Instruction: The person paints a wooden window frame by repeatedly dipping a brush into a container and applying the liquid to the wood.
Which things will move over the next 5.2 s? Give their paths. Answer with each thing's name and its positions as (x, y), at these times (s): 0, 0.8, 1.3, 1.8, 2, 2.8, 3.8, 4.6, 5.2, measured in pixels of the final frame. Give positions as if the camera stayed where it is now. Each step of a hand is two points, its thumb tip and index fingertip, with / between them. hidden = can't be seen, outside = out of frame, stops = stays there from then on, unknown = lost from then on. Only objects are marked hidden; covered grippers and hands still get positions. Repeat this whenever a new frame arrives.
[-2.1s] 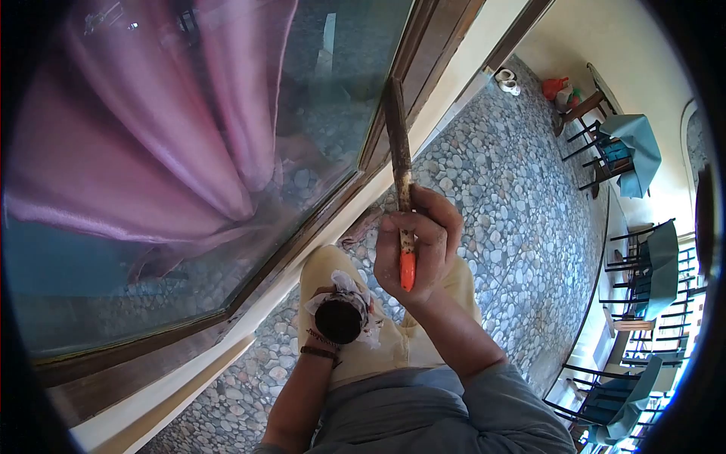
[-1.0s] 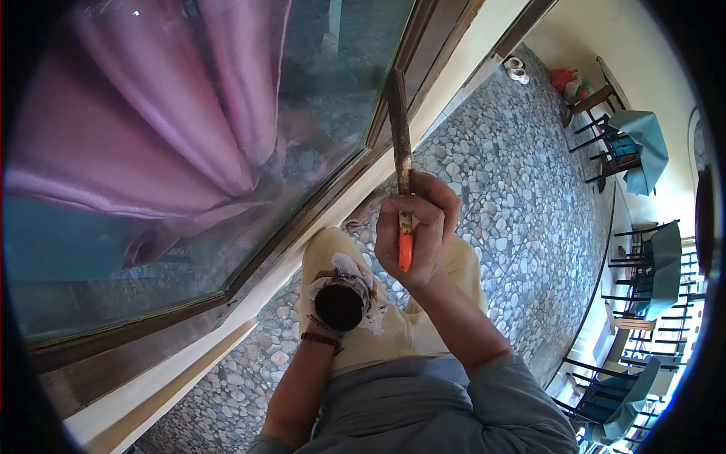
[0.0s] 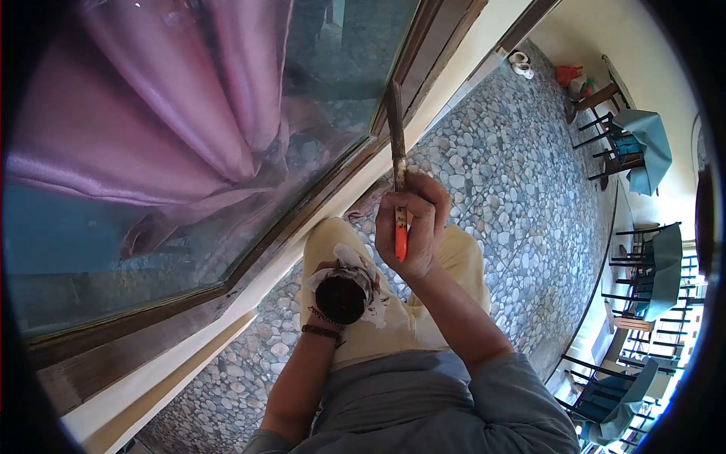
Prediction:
paintbrush with orange handle tip: (398, 169) (391, 176) (388, 180) (386, 183) (385, 184) (386, 188) (389, 194) (394, 193) (404, 188)

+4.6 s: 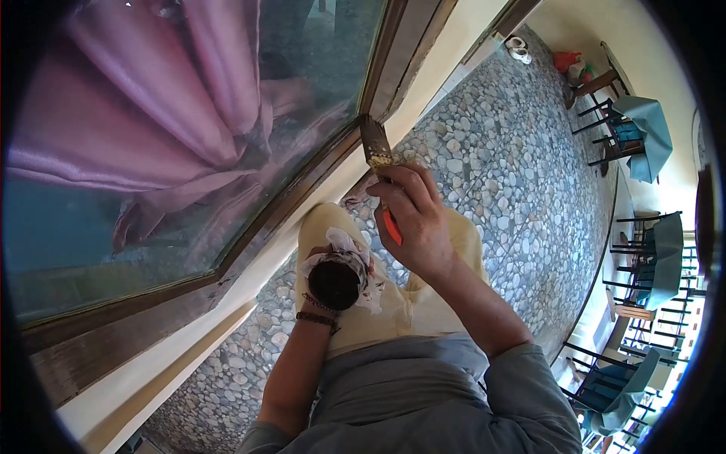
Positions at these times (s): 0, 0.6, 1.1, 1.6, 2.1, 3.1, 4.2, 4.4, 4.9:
paintbrush with orange handle tip: (381, 173) (391, 168) (394, 166) (455, 193) (466, 222) (497, 192) (556, 222) (554, 224) (564, 231)
small paint can wrapped in a stained rag: (335, 283) (333, 279) (334, 277) (334, 272) (341, 272) (353, 257) (494, 253) (476, 242) (469, 232)
left hand: (330, 244)/(356, 248) (325, 244)/(352, 244) (324, 244)/(356, 247) (319, 247)/(353, 244) (332, 243)/(362, 242) (328, 233)/(362, 229) (468, 238)/(479, 266) (442, 226)/(463, 249) (440, 227)/(482, 218)
right hand: (389, 204)/(378, 189) (393, 201)/(387, 183) (395, 201)/(393, 185) (458, 217)/(463, 202) (483, 233)/(482, 223) (517, 204)/(515, 194) (570, 232)/(564, 232) (568, 234)/(564, 235) (578, 242)/(573, 234)

